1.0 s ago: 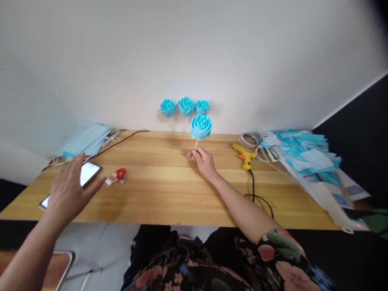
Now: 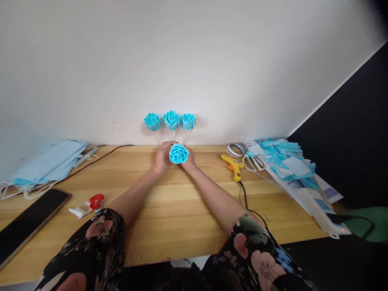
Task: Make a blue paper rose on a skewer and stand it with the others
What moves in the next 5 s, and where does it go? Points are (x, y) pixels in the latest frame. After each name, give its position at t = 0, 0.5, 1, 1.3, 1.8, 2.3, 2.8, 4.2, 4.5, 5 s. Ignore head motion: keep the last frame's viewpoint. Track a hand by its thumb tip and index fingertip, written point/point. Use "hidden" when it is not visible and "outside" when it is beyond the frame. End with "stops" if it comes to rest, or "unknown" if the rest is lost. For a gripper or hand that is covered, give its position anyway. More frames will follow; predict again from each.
blue paper rose on a skewer: (178, 154) (180, 152) (170, 144) (170, 144) (172, 145) (174, 152) (171, 149) (173, 147) (178, 152) (190, 147)
left hand: (179, 151)/(180, 149) (174, 152)/(176, 150) (173, 149)/(171, 146) (174, 149)/(172, 147) (173, 150)/(172, 149) (177, 150)/(175, 150) (176, 152)/(174, 151) (176, 151)/(174, 152) (182, 155)/(179, 153) (177, 151)/(180, 129)
right hand: (173, 151)/(171, 148) (174, 151)/(174, 147) (183, 146)/(183, 156) (213, 211)/(215, 213) (229, 185)/(226, 188) (175, 152)/(167, 148) (247, 156)/(246, 152) (177, 151)/(175, 148) (179, 152)/(175, 152) (184, 151)/(179, 148)

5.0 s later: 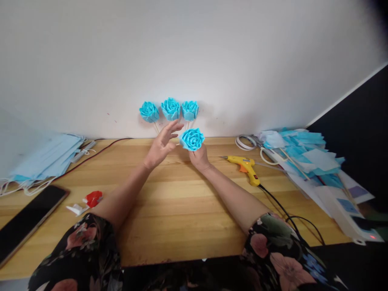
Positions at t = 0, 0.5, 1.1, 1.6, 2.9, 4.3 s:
blue paper rose on a skewer: (192, 140) (182, 145) (182, 136) (180, 138) (183, 137) (182, 141)
left hand: (175, 147)/(179, 120) (195, 158)/(191, 120) (193, 159)/(174, 108) (192, 161)/(174, 110) (191, 159)/(173, 110) (192, 159)/(177, 112)
right hand: (185, 144)/(180, 141) (178, 150)/(175, 144) (179, 147)/(177, 148) (178, 149)/(178, 150) (178, 146)/(178, 148) (178, 146)/(178, 145)

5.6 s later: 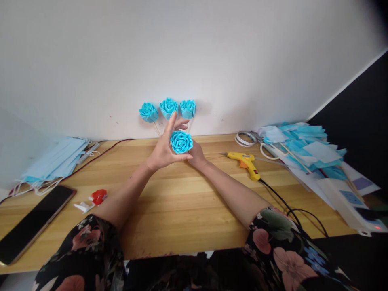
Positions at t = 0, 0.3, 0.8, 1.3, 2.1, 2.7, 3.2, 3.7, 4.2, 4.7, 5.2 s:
blue paper rose on a skewer: (181, 142) (182, 142) (182, 142) (182, 140) (183, 140) (177, 144) (176, 138) (168, 136) (170, 140) (169, 150) (170, 149)
left hand: (193, 163)/(176, 110) (192, 166)/(180, 112) (190, 160)/(177, 113) (191, 164)/(177, 110) (191, 161)/(180, 115) (180, 145)/(177, 144) (178, 143)/(177, 147) unknown
right hand: (178, 147)/(177, 145) (177, 147)/(176, 145) (175, 148)/(175, 144) (179, 145)/(176, 144) (178, 145)/(176, 144) (181, 143)/(177, 145) (184, 144)/(178, 125) (166, 149)/(168, 131) (167, 158)/(171, 126) (160, 162)/(161, 139) (160, 161)/(161, 140)

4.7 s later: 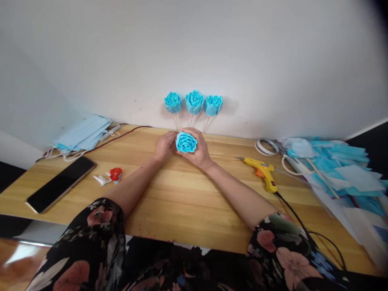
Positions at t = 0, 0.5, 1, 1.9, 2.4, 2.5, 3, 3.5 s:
blue paper rose on a skewer: (186, 143) (187, 142) (184, 136) (183, 136) (188, 139) (190, 139) (194, 141) (195, 138)
left hand: (180, 139)/(182, 141) (181, 138)/(181, 143) (172, 135)/(177, 136) (175, 136)/(177, 138) (181, 141)/(182, 143) (183, 142)/(184, 145) (187, 142)/(189, 144) (188, 143)/(190, 144)
right hand: (176, 153)/(182, 130) (177, 152)/(182, 131) (188, 142)/(188, 132) (204, 129)/(199, 137) (185, 143)/(185, 142) (185, 144)/(185, 145) stops

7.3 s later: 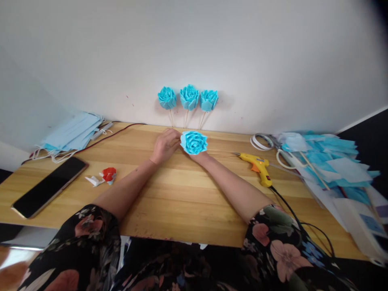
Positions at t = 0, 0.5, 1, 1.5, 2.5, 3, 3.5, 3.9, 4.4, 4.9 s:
blue paper rose on a skewer: (194, 143) (191, 139) (189, 144) (192, 142) (175, 130) (183, 139) (180, 136) stops
left hand: (183, 139)/(182, 140) (192, 170)/(188, 120) (195, 160)/(187, 121) (195, 158)/(184, 119) (174, 133)/(173, 132) (174, 137)/(177, 139) (170, 136)/(174, 136) (172, 137)/(176, 136) (168, 135)/(171, 135) (170, 138)/(174, 136)

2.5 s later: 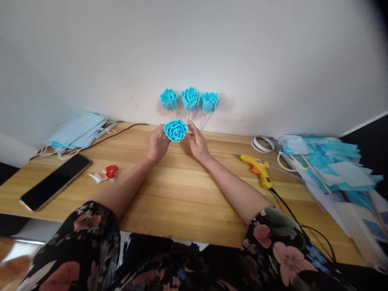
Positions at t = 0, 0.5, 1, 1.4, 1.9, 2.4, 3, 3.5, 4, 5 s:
blue paper rose on a skewer: (176, 130) (184, 139) (181, 137) (183, 139) (181, 136) (182, 137) (182, 136) (182, 137) (180, 136) (184, 139)
left hand: (175, 133)/(175, 132) (175, 138)/(178, 140) (171, 136)/(176, 137) (173, 137)/(177, 136) (169, 135)/(173, 136) (172, 138)/(176, 136) (171, 138)/(174, 139) (173, 137)/(176, 138) stops
right hand: (187, 137)/(184, 121) (174, 148)/(178, 123) (173, 154)/(180, 124) (174, 150)/(179, 130) (174, 150)/(182, 123) (176, 147)/(183, 130) (175, 148)/(181, 126) (174, 154)/(182, 124) (177, 147)/(180, 126) (175, 151)/(182, 132)

